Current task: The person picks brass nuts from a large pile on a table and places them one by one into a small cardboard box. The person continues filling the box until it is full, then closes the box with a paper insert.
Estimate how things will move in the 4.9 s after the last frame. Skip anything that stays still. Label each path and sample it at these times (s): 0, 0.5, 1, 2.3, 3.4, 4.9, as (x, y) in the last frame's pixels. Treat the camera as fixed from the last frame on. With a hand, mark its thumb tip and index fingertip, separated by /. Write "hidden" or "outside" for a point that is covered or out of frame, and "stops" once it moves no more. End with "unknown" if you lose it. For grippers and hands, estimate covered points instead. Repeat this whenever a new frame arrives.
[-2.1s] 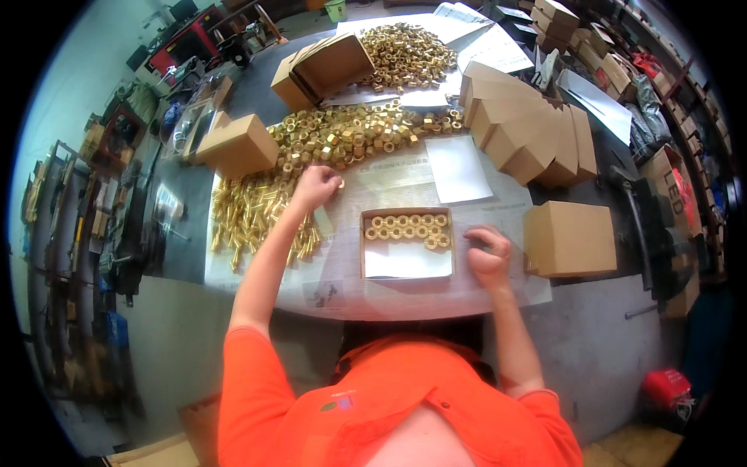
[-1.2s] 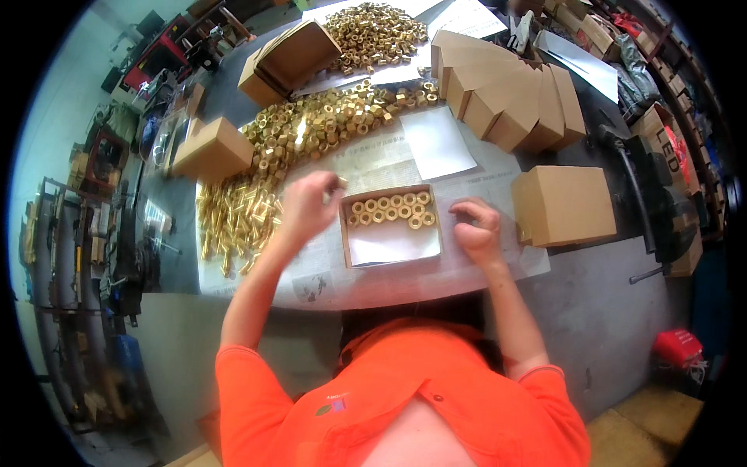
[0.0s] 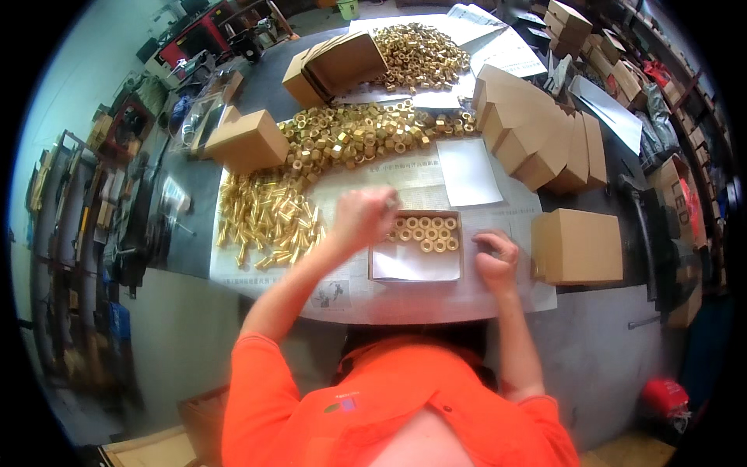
brass hex nut: hidden (349, 142) (363, 158) (368, 200) (413, 245) (413, 245)
left hand: (399, 207)/(391, 204) (351, 157)/(347, 152) (361, 181)/(359, 174) (365, 207)/(365, 202) (391, 206)/(386, 202) (364, 200)/(359, 189)

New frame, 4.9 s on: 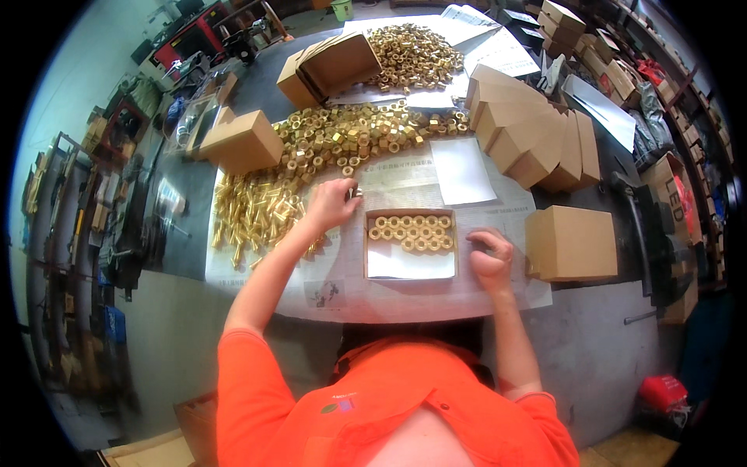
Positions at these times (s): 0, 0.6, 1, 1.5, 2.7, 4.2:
brass hex nut: (355, 193) (356, 192) (395, 244) stops
brass hex nut: hidden hidden hidden hidden (364, 216) (382, 245)
left hand: (359, 200)/(354, 189) (355, 199)/(352, 193) (394, 259)/(389, 255) (395, 252)/(388, 249) (364, 227)/(360, 215) (383, 252)/(381, 246)

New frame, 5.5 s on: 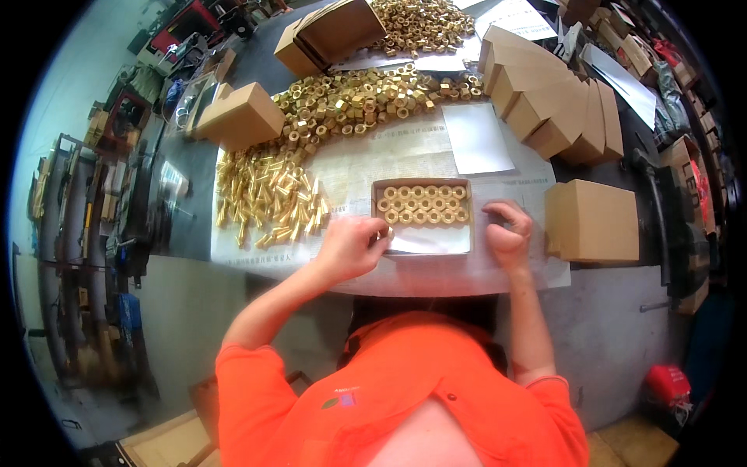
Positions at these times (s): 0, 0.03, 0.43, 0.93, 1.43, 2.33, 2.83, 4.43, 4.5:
brass hex nut: hidden hidden hidden hidden (347, 130) (347, 150) (382, 221) (396, 228) (396, 228)
left hand: (386, 241)/(385, 232) (385, 240)/(383, 232) (384, 235)/(379, 234) (380, 214)/(373, 207) (351, 138)/(344, 134) (351, 156)/(344, 153) (379, 226)/(376, 221) (366, 140)/(354, 133) (364, 142)/(352, 136)

